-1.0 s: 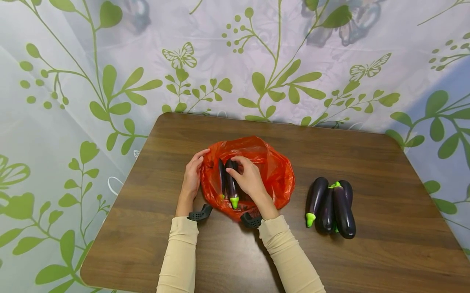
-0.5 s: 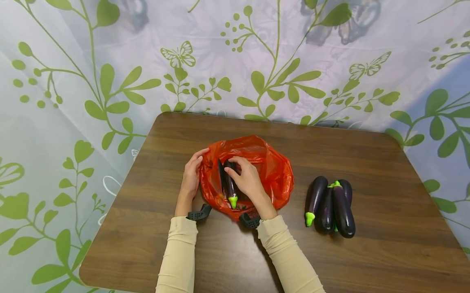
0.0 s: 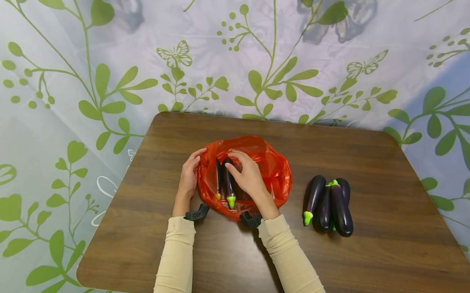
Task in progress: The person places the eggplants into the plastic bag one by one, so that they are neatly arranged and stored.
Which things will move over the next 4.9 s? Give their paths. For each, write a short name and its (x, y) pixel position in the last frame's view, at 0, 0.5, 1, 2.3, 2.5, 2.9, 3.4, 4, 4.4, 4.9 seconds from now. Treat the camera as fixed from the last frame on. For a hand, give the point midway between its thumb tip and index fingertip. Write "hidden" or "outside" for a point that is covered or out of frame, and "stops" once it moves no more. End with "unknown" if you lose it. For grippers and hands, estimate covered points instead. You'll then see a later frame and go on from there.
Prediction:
right hand: (230, 160) (232, 158) (233, 157) (243, 151) (245, 150) (250, 150) (256, 150) (264, 151) (270, 151) (282, 150)

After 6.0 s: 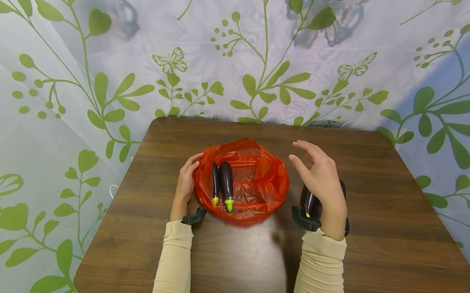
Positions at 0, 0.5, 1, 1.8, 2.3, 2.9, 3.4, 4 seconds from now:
right hand: (296, 152) (302, 154) (306, 155) (310, 160) (308, 163) unknown

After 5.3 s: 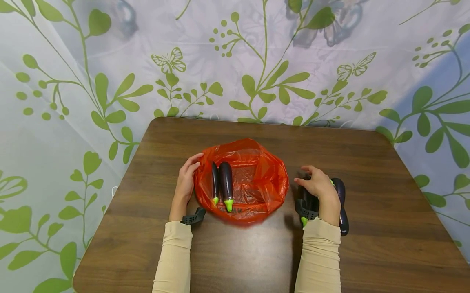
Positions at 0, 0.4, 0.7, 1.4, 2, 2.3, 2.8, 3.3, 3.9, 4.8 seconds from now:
dark purple eggplant: (308, 198) (307, 197) (305, 195) (302, 189) (300, 184) (299, 181) (297, 178) (293, 177) (291, 174) (280, 173)
right hand: (302, 175) (303, 176) (303, 173) (305, 164) (306, 159) (306, 157) (303, 155) (299, 153) (297, 150) (287, 148)

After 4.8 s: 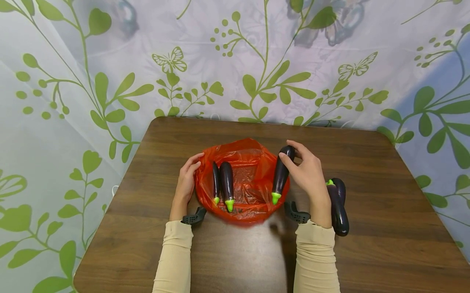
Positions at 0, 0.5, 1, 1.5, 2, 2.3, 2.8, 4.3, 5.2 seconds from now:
dark purple eggplant: (281, 173) (274, 172) (268, 174) (261, 174) (254, 176) (249, 178) (244, 181) (237, 187) (239, 186)
right hand: (288, 148) (280, 149) (274, 150) (266, 151) (256, 155) (250, 157) (244, 161) (237, 169) (241, 166)

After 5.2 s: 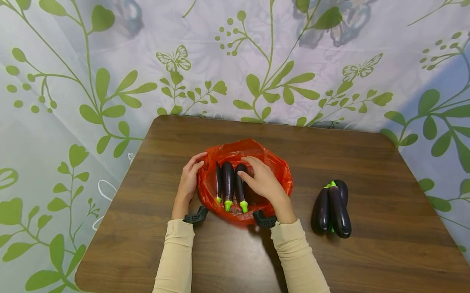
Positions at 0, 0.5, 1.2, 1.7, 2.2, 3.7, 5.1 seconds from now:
dark purple eggplant: (339, 211) (339, 211) (339, 211) (339, 211) (339, 211) hidden (331, 202)
right hand: (243, 166) (250, 161) (269, 156) (284, 154) (300, 154) (332, 172) (328, 177)

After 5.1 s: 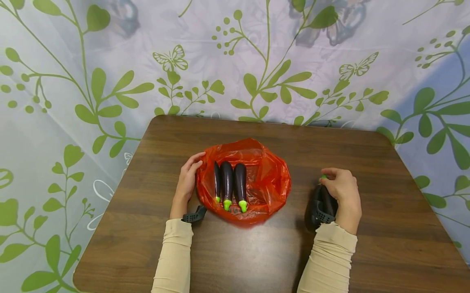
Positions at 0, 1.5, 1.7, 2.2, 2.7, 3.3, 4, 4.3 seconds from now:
dark purple eggplant: (328, 200) (318, 185) (314, 182) (306, 178) (298, 175) (288, 175) (273, 176) (267, 176)
right hand: (325, 175) (324, 153) (322, 151) (313, 146) (305, 144) (292, 144) (276, 146) (270, 147)

